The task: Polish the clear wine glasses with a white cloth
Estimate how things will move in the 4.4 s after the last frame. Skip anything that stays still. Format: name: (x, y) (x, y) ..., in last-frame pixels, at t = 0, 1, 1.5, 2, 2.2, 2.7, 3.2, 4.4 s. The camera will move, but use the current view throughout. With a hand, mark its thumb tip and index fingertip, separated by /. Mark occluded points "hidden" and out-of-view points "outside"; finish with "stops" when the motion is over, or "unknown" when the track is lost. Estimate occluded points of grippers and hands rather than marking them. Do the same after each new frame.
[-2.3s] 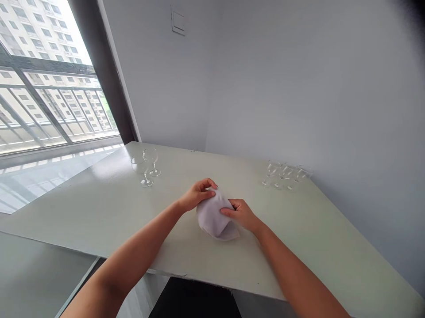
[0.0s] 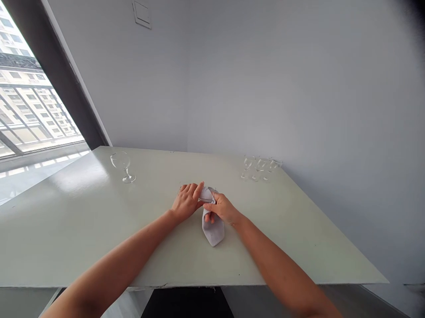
white cloth: (212, 221) (208, 211) (210, 209) (209, 208) (212, 202) (213, 180) (215, 192) (198, 219)
left hand: (206, 200)/(205, 184) (202, 195)/(204, 185) (201, 196)/(202, 184) (199, 203)/(191, 210) (197, 204)/(190, 210) (195, 196)/(193, 198) (206, 201)/(205, 193) (202, 189)/(204, 185)
right hand: (205, 204)/(201, 199) (216, 187)/(213, 191) (217, 186)/(215, 191) (211, 212)/(202, 208) (216, 205)/(206, 202) (206, 201)/(201, 189) (221, 183)/(217, 186) (205, 196)/(204, 205)

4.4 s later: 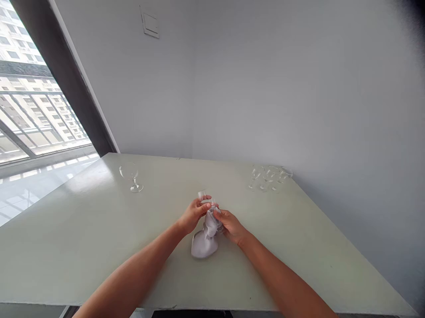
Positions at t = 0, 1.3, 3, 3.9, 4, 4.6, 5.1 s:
white cloth: (207, 236) (216, 210) (206, 240) (218, 211) (222, 210) (228, 218) (217, 228)
clear wine glass: (207, 205) (218, 184) (256, 184) stops
clear wine glass: (131, 178) (131, 178) (131, 178) (141, 178) (156, 178) (210, 198) (210, 204)
left hand: (211, 204)/(212, 198) (221, 177)/(220, 177) (254, 188)/(247, 180) (151, 178)/(149, 178) (163, 179)/(163, 180) (201, 204)/(201, 202) (202, 207)/(204, 204)
right hand: (213, 211)/(212, 220) (223, 205)/(224, 204) (213, 219)/(212, 220) (229, 198)/(227, 198) (232, 197)/(231, 196) (238, 193)/(233, 196) (219, 209)/(219, 201)

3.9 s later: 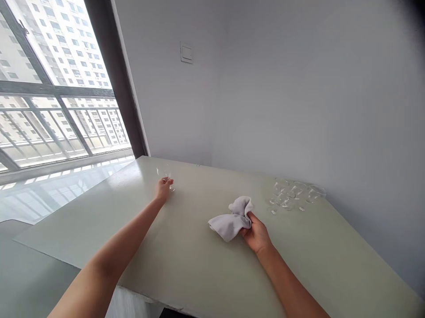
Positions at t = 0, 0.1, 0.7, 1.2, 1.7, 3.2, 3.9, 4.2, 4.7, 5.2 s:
white cloth: (232, 221) (237, 220) (243, 228) (230, 236) (232, 235) (231, 245) (223, 252) (230, 242) (232, 234) (259, 208)
clear wine glass: (165, 178) (177, 179) (226, 206) (226, 211) (227, 211) (232, 233) (228, 236) (228, 232) (227, 236) (222, 207)
left hand: (173, 180)/(171, 179) (183, 181)/(183, 182) (216, 210)/(216, 209) (216, 213)/(218, 211) (217, 213)/(218, 212) (221, 234)/(220, 235) (219, 240)/(221, 226) (219, 227)/(218, 229) (218, 234)/(214, 240) (217, 213)/(221, 219)
right hand: (246, 209)/(243, 209) (249, 208)/(247, 207) (255, 204)/(250, 207) (233, 217)/(234, 209) (232, 218)/(229, 213) (236, 250)/(229, 240) (229, 247)/(225, 242) (232, 244)/(231, 242) (235, 246)/(226, 248) (256, 216)/(249, 205)

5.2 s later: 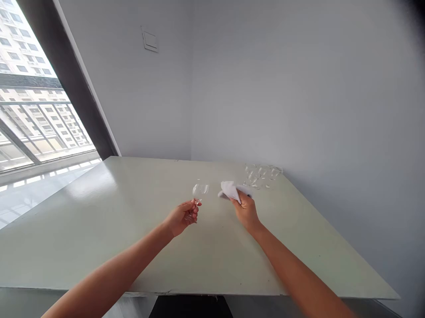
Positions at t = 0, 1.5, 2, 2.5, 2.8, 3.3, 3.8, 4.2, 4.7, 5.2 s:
white cloth: (232, 191) (208, 194) (197, 227) (209, 197) (200, 199) (202, 208) (200, 208) (195, 237) (194, 237) (195, 233)
clear wine glass: (199, 194) (208, 192) (201, 197) (184, 190) (184, 191) (185, 190) (195, 200) (196, 204) (201, 204) (257, 196)
left hand: (196, 202)/(200, 206) (203, 200)/(206, 203) (206, 199)/(208, 193) (194, 188)/(189, 186) (194, 190)/(190, 191) (195, 190)/(194, 190) (203, 202)/(195, 195) (201, 202)/(194, 195) (203, 203)/(198, 195) (209, 216)/(211, 206)
right hand: (230, 197)/(225, 190) (207, 197)/(205, 199) (207, 200)/(202, 206) (213, 194)/(212, 201) (199, 215)/(190, 211) (211, 198)/(207, 198) (208, 200)/(207, 201) (197, 210)/(198, 215) (200, 205)/(196, 200) (242, 198)/(241, 196)

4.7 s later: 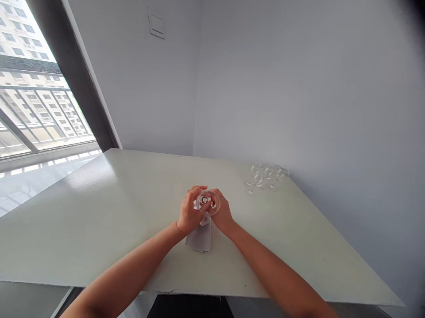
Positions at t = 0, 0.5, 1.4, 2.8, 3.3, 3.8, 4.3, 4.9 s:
white cloth: (200, 236) (199, 231) (200, 227) (208, 207) (219, 198) (183, 168) (90, 183) (102, 206)
clear wine glass: (207, 202) (263, 196) (271, 187) (269, 181) stops
left hand: (209, 202)/(205, 193) (214, 214)/(215, 205) (211, 207)/(211, 207) (198, 197)/(197, 185) (226, 215)/(225, 198) (190, 172)/(189, 167) (103, 182)/(97, 179) (116, 210)/(113, 201)
right hand: (206, 203)/(202, 198) (248, 198)/(247, 196) (266, 194)/(268, 195) (225, 212)/(222, 198) (234, 210)/(231, 208) (235, 213)/(231, 214) (234, 215)/(230, 215) (237, 210)/(234, 210)

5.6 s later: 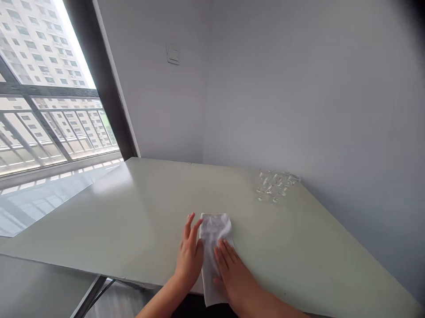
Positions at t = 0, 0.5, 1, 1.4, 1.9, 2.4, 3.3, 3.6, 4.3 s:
white cloth: (215, 250) (235, 181) (238, 190) (267, 226) (313, 244) (302, 231) stops
clear wine glass: (262, 186) (262, 186) (262, 186) (262, 186) (262, 186) (266, 187) (184, 180) (160, 170) (157, 166)
clear wine glass: hidden hidden hidden hidden hidden hidden (261, 180) (263, 181) (243, 182)
left hand: (198, 243)/(205, 222) (195, 241)/(204, 229) (196, 239)/(203, 231) (197, 239)/(203, 233) (197, 238)/(203, 233) (208, 224)/(213, 221) (190, 185)/(189, 184) (167, 175)/(165, 174) (183, 183)/(180, 178)
right hand: (217, 276)/(212, 247) (227, 185)/(230, 187) (227, 192)/(231, 189) (261, 235)/(253, 220) (296, 234)/(304, 240) (260, 196)/(260, 196) (234, 204)/(231, 202) (257, 192)/(262, 187) (236, 190)/(238, 187)

